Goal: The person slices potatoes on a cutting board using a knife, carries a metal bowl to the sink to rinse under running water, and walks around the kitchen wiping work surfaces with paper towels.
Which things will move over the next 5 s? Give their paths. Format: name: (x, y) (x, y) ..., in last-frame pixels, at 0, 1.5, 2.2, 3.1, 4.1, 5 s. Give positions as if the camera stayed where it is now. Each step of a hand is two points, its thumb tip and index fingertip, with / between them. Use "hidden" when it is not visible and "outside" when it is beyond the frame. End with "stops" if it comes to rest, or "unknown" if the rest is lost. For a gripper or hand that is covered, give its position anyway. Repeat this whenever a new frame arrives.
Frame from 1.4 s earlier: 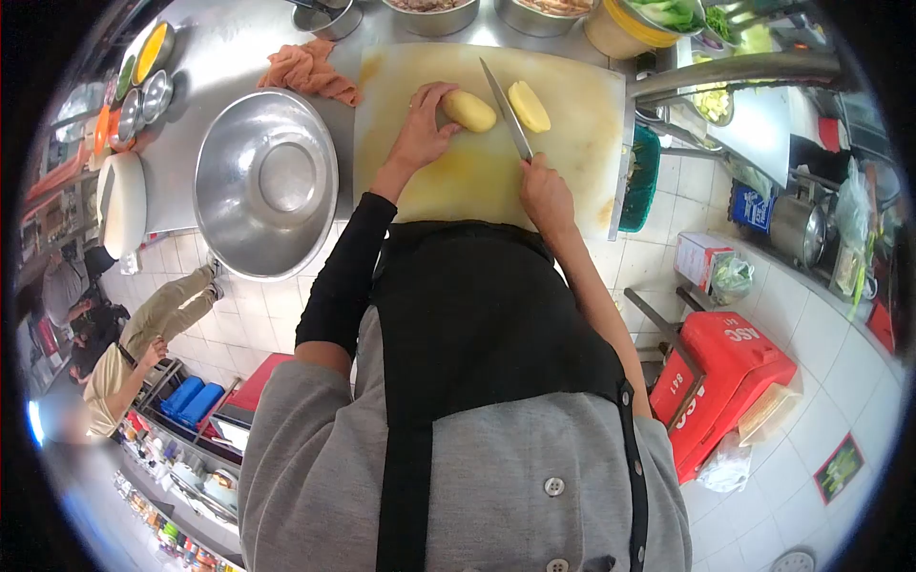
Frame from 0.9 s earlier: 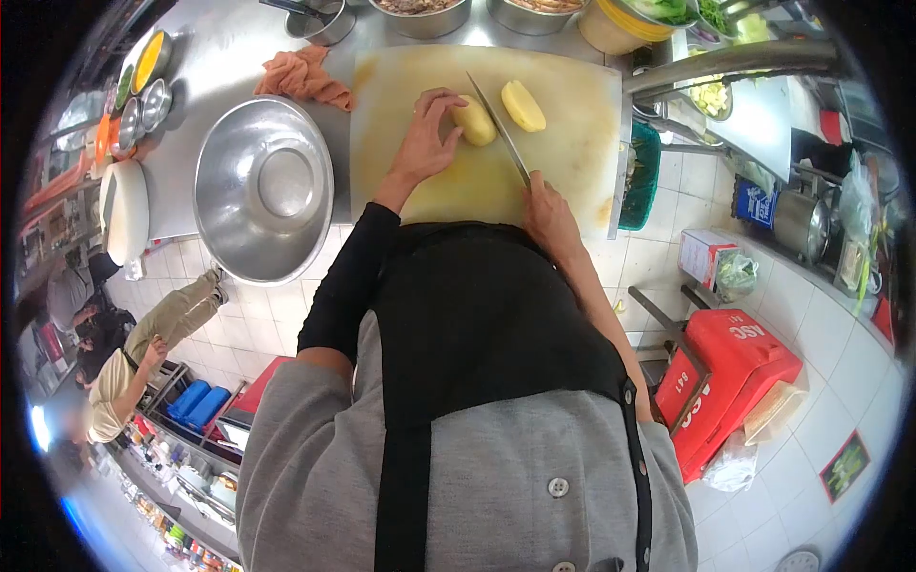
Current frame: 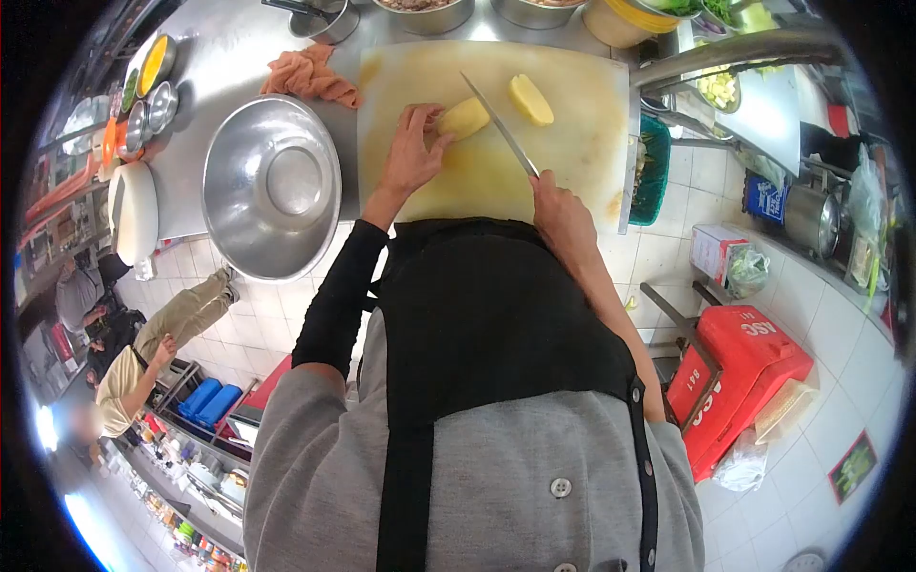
black-handled chef's knife: (507, 134) (492, 158) (581, 135) (589, 147) (584, 143) (547, 135)
peeled potato half: (461, 120) (467, 116) (474, 101) (401, 69) hidden hidden
peeled potato half: (531, 100) (531, 100) (531, 100) (531, 100) (536, 107) (508, 98)
left hand: (447, 136)/(440, 109) (442, 126)/(446, 118) (486, 122)/(488, 92) (424, 68)/(413, 45) (519, 120)/(544, 96) (499, 113)/(497, 86)
right hand: (532, 184)/(547, 192) (523, 199)/(537, 208) (576, 182)/(577, 184) (580, 193)/(577, 201) (576, 188)/(578, 195) (563, 191)/(574, 202)

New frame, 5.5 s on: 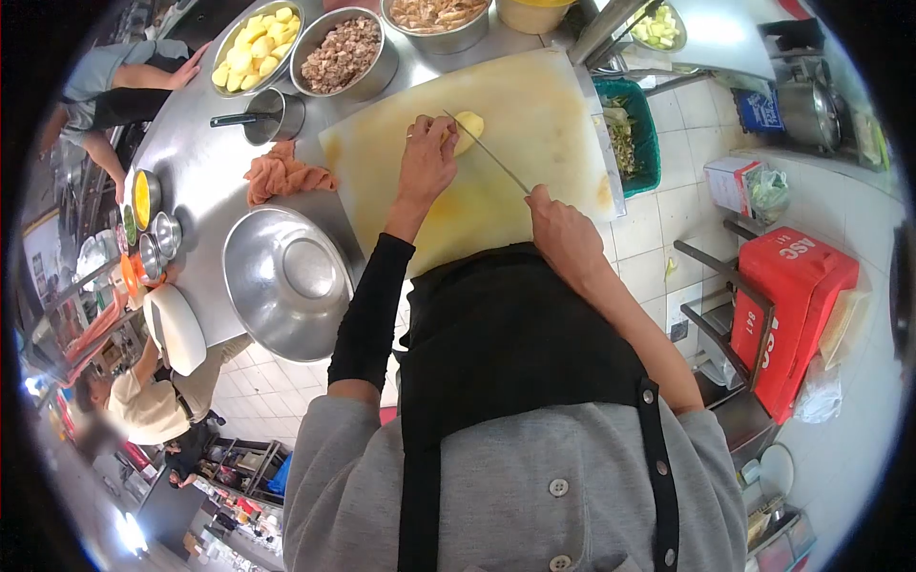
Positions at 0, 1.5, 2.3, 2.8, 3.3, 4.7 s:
black-handled chef's knife: (495, 159) (529, 136) (515, 142) (519, 144) (521, 143) (508, 144)
peeled potato half: (461, 133) (465, 133) (490, 135) (489, 135) (483, 130) (477, 136)
left hand: (454, 137)/(451, 128) (462, 154)/(468, 106) (484, 159)/(474, 114) (486, 157)/(470, 119) (498, 148)/(467, 107) (486, 163)/(462, 118)
right hand: (532, 205)/(546, 210) (548, 189)/(560, 194) (541, 189)/(554, 193) (541, 191)/(553, 194) (542, 189)/(552, 193) (532, 189)/(543, 190)

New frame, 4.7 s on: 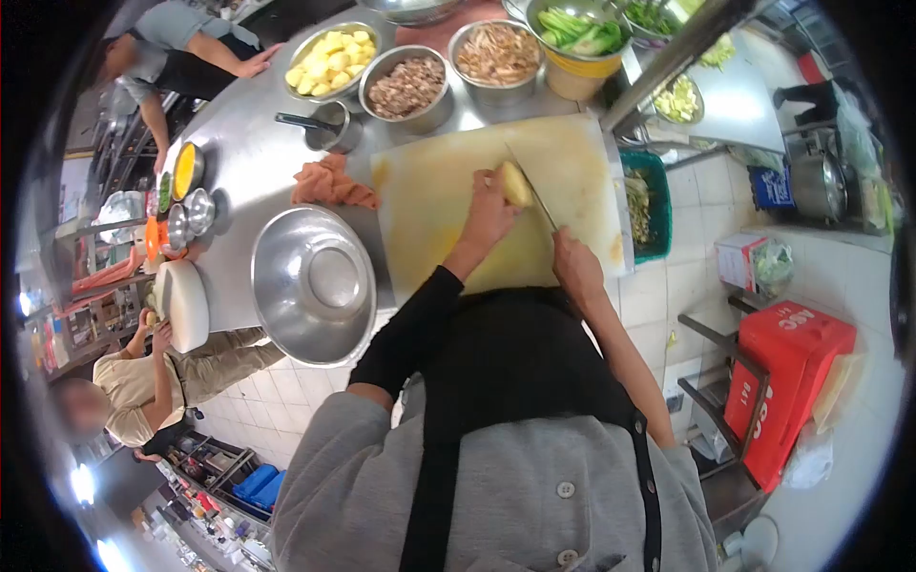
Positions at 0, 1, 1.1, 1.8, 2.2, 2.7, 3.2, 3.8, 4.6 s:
black-handled chef's knife: (537, 197) (527, 206) (523, 201) (543, 184) (562, 179) (573, 175) (577, 184) stops
peeled potato half: (512, 184) (512, 185) (513, 185) (508, 181) (512, 175) (463, 184) (319, 77) (309, 46) hidden
small potato chunk: hidden hidden hidden hidden (545, 182) (545, 182) (512, 156) (462, 122) hidden
left hand: (516, 209)/(502, 166) (500, 195)/(501, 185) (499, 194)/(500, 184) (526, 201)/(497, 162) (519, 190)/(517, 159) (461, 178)/(468, 160) (327, 74)/(324, 60) (313, 41)/(311, 35) (259, 63)/(252, 55)
right hand: (554, 237)/(563, 240) (548, 248)/(557, 255) (547, 240)/(553, 248) (549, 226)/(559, 232) (572, 219)/(582, 230) (583, 227)/(589, 215) (532, 188)/(535, 175) (460, 131)/(461, 114) (455, 171)/(439, 159)

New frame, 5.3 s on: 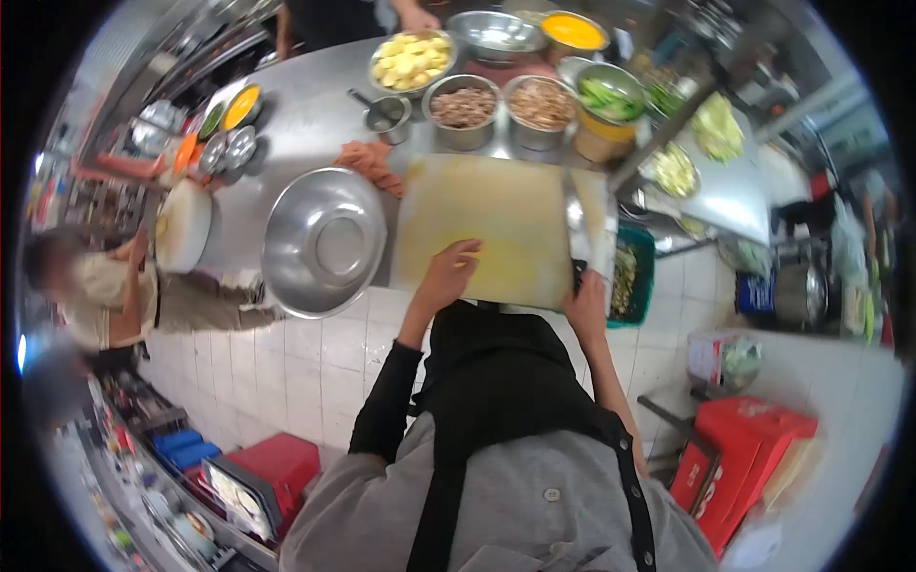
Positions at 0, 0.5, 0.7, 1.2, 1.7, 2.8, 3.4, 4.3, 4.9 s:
large steel mixing bowl: (325, 242) (325, 242) (325, 242) (329, 258) (603, 344) (783, 437) (743, 557) outside outside
left hand: (478, 261)/(478, 243) (447, 358)/(441, 331) (344, 305)/(350, 299) (341, 325)/(343, 313) (563, 403)/(561, 403) (776, 432)/(777, 419) (742, 558)/(746, 549) outside outside
right hand: (572, 289)/(584, 277) (575, 292)/(590, 274) (572, 301)/(583, 289) (585, 441)/(587, 442) (609, 473)/(607, 472) (720, 488)/(720, 484) (677, 562)/(679, 560) outside outside

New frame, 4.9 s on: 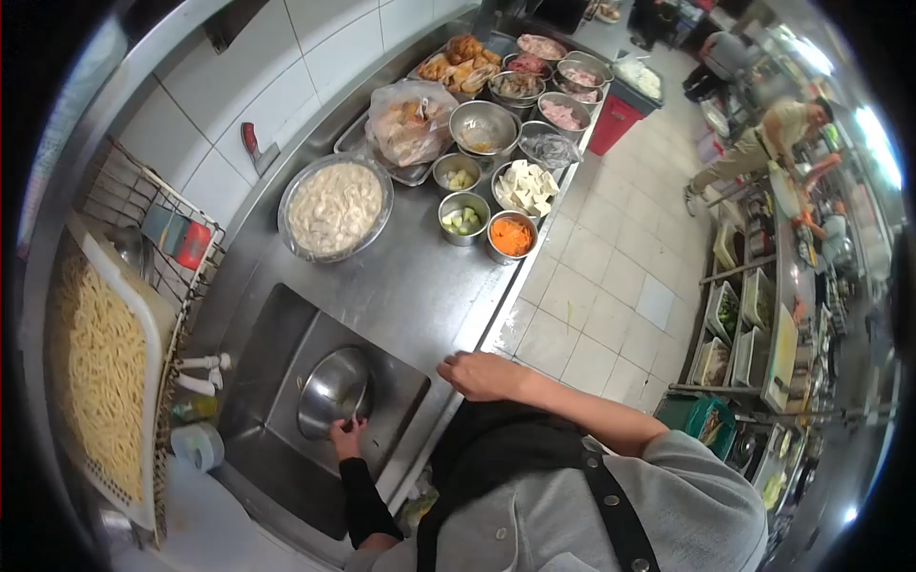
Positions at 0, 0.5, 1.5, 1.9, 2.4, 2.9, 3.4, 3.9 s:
left hand: (352, 419)/(350, 418) (204, 380)/(208, 370) (246, 385)/(249, 383) (243, 382)/(246, 377) (239, 387)/(247, 378) (214, 379)/(213, 368) (333, 393)/(319, 382) (615, 312)/(619, 307)
right hand: (459, 381)/(452, 374) (407, 420)/(404, 413) (232, 378)/(231, 380) (233, 377)/(237, 372) (236, 387)/(237, 377) (315, 410)/(309, 394) (629, 337)/(634, 328) (664, 434)/(663, 432)

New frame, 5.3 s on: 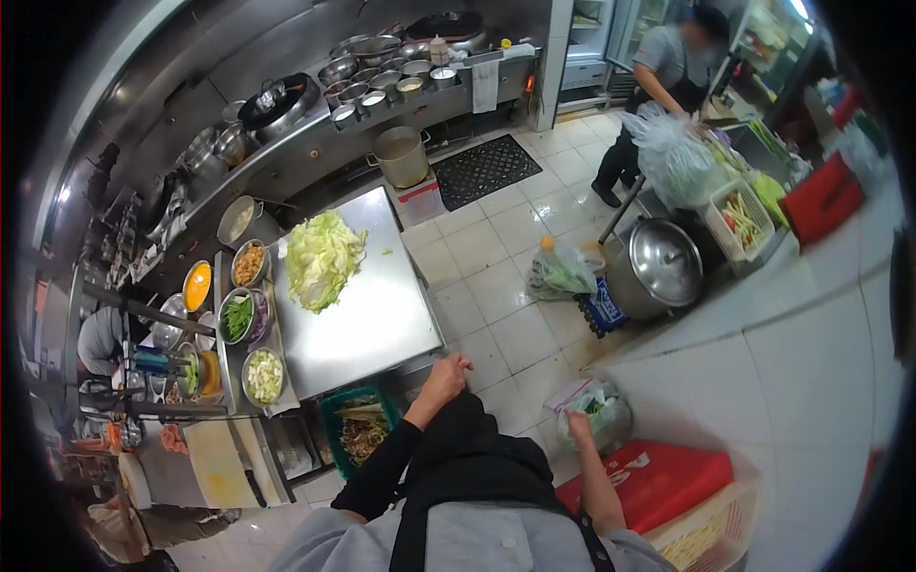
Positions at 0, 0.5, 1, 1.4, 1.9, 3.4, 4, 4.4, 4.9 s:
white towel: (485, 86) (485, 86) (485, 86) (485, 86) (485, 86) (486, 63) (480, 64) (480, 64) hidden
left hand: (465, 358)/(466, 369) (512, 222)/(510, 225) (457, 191)/(445, 200) (464, 143)/(464, 153) (493, 69)/(479, 77) (487, 74)/(485, 89) (488, 62)/(482, 62) (470, 46)/(466, 41) (486, 45)/(477, 46)
right hand: (566, 410)/(567, 414) (604, 378)/(605, 376) (588, 247)/(591, 254) (544, 121)/(551, 118) (558, 147)/(563, 154) (486, 45)/(488, 58) (479, 42)/(483, 53) (482, 50)/(479, 58) (502, 83)/(500, 87)

